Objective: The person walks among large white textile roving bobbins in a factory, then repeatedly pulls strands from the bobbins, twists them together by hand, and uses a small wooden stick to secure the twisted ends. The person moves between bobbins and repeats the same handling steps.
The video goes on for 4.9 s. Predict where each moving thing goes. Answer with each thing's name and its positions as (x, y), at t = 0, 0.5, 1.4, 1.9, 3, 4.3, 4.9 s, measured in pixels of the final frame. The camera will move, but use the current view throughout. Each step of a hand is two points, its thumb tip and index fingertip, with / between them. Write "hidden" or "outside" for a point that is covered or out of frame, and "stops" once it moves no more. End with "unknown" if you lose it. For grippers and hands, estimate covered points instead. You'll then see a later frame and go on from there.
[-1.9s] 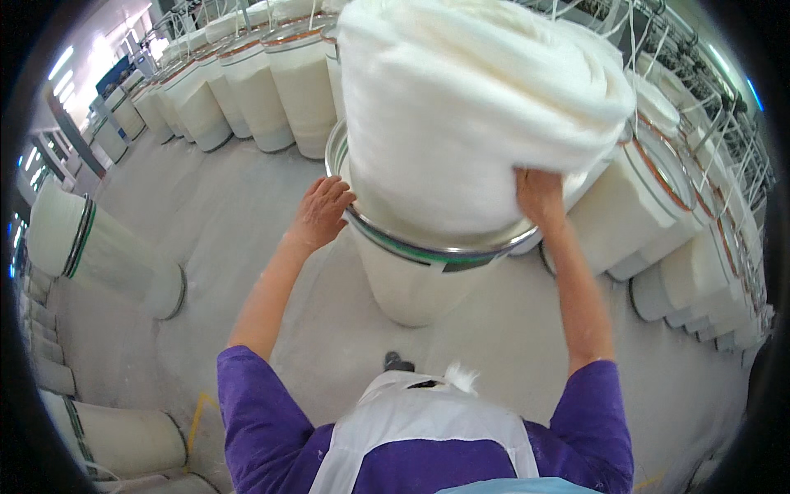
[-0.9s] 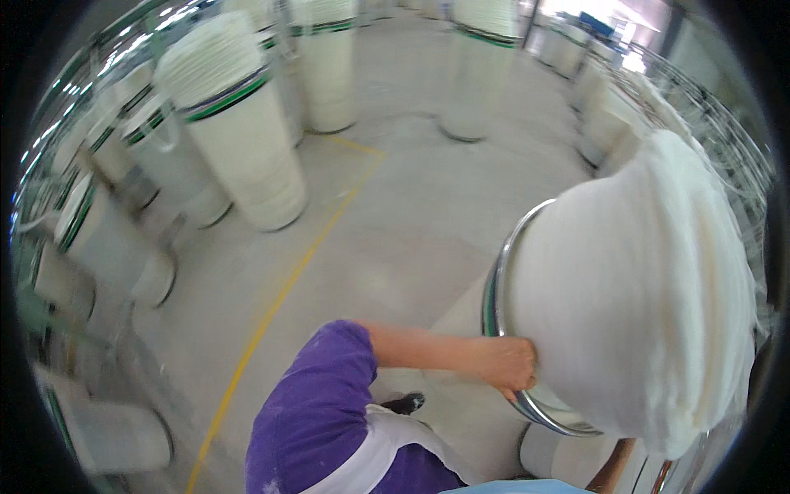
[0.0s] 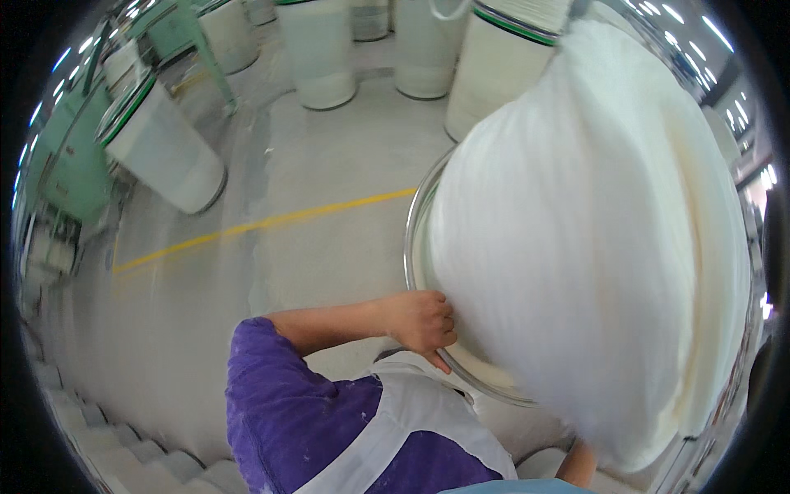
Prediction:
green-banded can heaped with white roving: (555, 266) (551, 169) (586, 151) (626, 182) (424, 101) (351, 48) (363, 46)
left hand: (442, 372)/(431, 333) (573, 242)/(547, 218) (530, 166)/(500, 142) (572, 298)/(546, 274) (405, 140)/(359, 144) (397, 117)/(389, 137) (415, 88)/(416, 91)
right hand: (625, 373)/(639, 365) (692, 239)/(699, 226) (662, 153)/(669, 139) (668, 223)/(670, 210) (484, 35)/(482, 31) (461, 47)/(465, 61) (503, 68)/(501, 71)

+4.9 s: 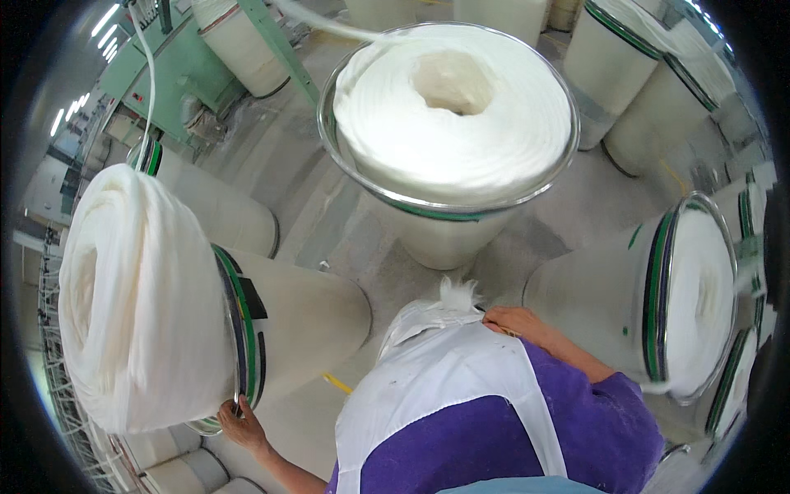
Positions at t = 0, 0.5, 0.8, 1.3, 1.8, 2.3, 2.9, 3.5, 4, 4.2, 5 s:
green-banded can heaped with white roving: (210, 315) (201, 266) stops
green-banded can with metal rim and inner plate: (447, 167) (454, 162) (453, 174) (436, 214) (425, 199) (413, 183) stops
short coil of white roving: (452, 111) (452, 111) (454, 117) (419, 135) (415, 126) (400, 115) (401, 112) (396, 108) (402, 105) (403, 107) (408, 111)
left hand: (238, 398)/(234, 407) (395, 212)/(393, 201) (450, 217)/(430, 222) (317, 167)/(313, 154) (422, 234)/(413, 240) (427, 166)/(413, 162) (431, 146)/(415, 150) (404, 154)/(415, 133) (390, 154)/(415, 129) (392, 156)/(413, 136) (392, 154)/(405, 141)
right hand: (481, 335)/(482, 328) (536, 232)/(537, 215) (536, 214)/(551, 193) (464, 240)/(463, 241) (419, 223)/(416, 214) (422, 189)/(412, 176) (443, 199)/(432, 185) (478, 151)/(459, 140) (467, 166)/(456, 153) (454, 176)/(439, 163) (439, 217)/(447, 204)

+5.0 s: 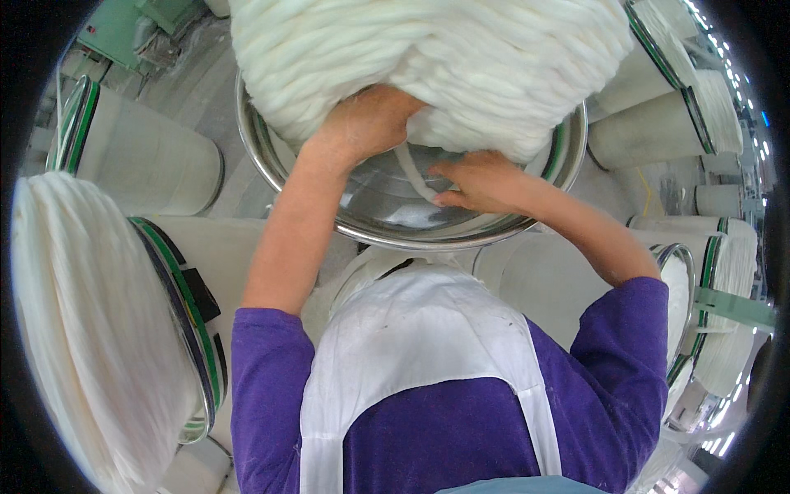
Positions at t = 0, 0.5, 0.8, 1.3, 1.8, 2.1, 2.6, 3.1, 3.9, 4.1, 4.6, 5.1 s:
green-banded can with metal rim and inner plate: (410, 154) (410, 154) (389, 126) (375, 191) (387, 185) stops
short coil of white roving: (426, 64) (424, 60) (405, 56) (372, 92) (387, 92) (380, 85) (381, 87) (376, 82) (375, 78) (376, 73) (411, 91) (372, 9)
white roving tail strand: (417, 175) hidden hidden hidden hidden hidden hidden hidden (618, 131) (610, 138) (586, 160) (555, 187)
left hand: (398, 116)/(417, 102) (369, 94)/(398, 84) (331, 72)/(342, 51) (245, 130)/(239, 105) (426, 204)/(424, 186) (390, 165)/(387, 125) (387, 148)/(386, 121) (366, 126)/(360, 106) (349, 121)/(338, 107) (355, 119)/(340, 104) (478, 231)/(459, 206) (428, 81)/(383, 83)
right hand: (438, 200)/(446, 184) (479, 166)/(480, 157) (500, 203)/(508, 176) (430, 230)/(430, 213) (423, 184)/(413, 163) (502, 191)/(511, 171) (498, 138)/(494, 112) (464, 215)/(474, 182) (644, 159)/(658, 150) (608, 135)/(628, 99) (538, 114)/(540, 95) (613, 220)/(606, 210)

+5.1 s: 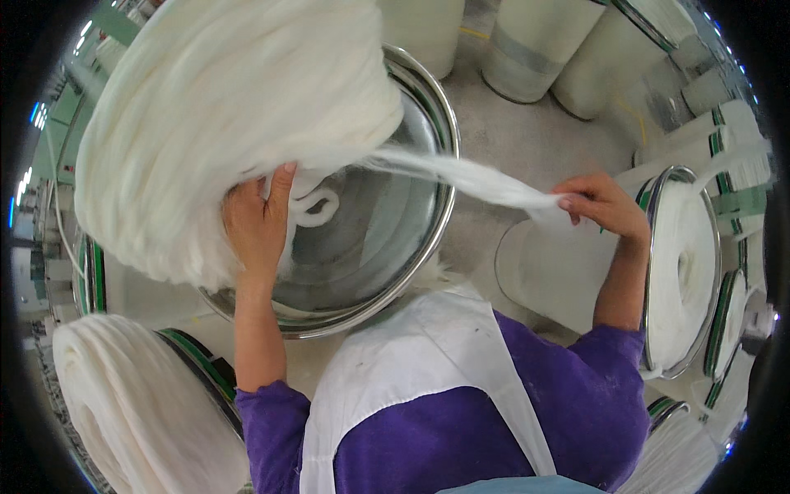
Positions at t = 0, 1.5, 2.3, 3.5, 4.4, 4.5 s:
short coil of white roving: (235, 130) (274, 166) (273, 158) (268, 184) stops
white roving tail strand: (481, 183) (471, 187) (463, 201) (434, 264) (398, 238) (398, 238)
left hand: (293, 166)/(275, 178) (326, 230)/(317, 204) (240, 190)/(271, 164) (446, 309)/(456, 298) (254, 467)/(238, 455) outside
right hand: (556, 187)/(551, 178) (352, 249)/(360, 216) (481, 237)/(470, 232) (441, 341)/(440, 345) (444, 298)/(440, 292) (444, 301)/(439, 294)

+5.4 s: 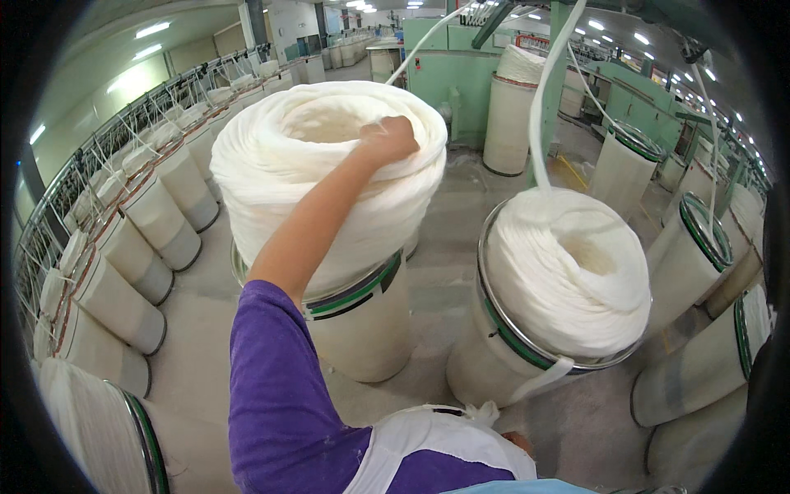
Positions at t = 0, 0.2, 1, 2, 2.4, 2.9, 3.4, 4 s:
long white roving strand: (383, 127) (377, 99) (358, 190) (439, 318) (404, 288) (388, 313) (404, 306) (390, 307)
left hand: (415, 143)/(401, 140) (386, 73)/(394, 84) (299, 99)/(300, 95) (429, 301)/(445, 296) (438, 339)/(454, 330) (444, 374)/(462, 387) (461, 346)/(469, 349) (455, 351)/(467, 347)
right hand: (499, 443)/(504, 440) (495, 446)/(501, 443) (500, 416)/(505, 405) (549, 379)/(541, 368) (447, 366)/(437, 364) (453, 396)/(450, 405) (470, 413)/(469, 417) (488, 440)/(491, 437)

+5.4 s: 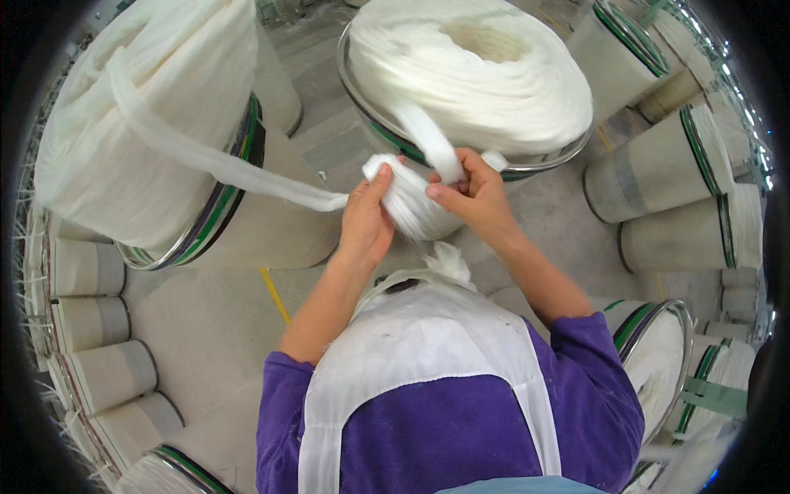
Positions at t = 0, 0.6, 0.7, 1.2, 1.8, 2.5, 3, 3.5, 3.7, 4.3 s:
small wooden stick: hidden hidden hidden hidden hidden (530, 235) (367, 125) (358, 112) (340, 129) (332, 118)
white roving tail strand: (442, 151) (447, 182) (454, 181) (445, 193) (452, 186) (464, 183) (456, 212) (461, 205) (465, 203) (471, 197)
long white roving strand: (253, 178) (238, 173) (230, 173) (207, 164) (223, 162) (253, 166) (248, 175) (250, 176) stops
left hand: (384, 166)/(398, 159) (377, 151)/(360, 122) (375, 147)/(359, 116) (370, 165)/(356, 119) (359, 171)/(343, 128) (402, 175)/(397, 139) (424, 208)/(426, 187) (429, 208)/(427, 187) (433, 218)/(436, 197) (424, 202)/(441, 185)
right hand: (429, 193)/(433, 169) (434, 206)/(439, 193) (410, 243)/(410, 229) (350, 294)/(348, 284) (441, 305)/(427, 294) (520, 235)/(505, 244) (357, 133)/(372, 157) (389, 145)/(385, 138) (386, 175)/(376, 158) (369, 173)/(359, 159)

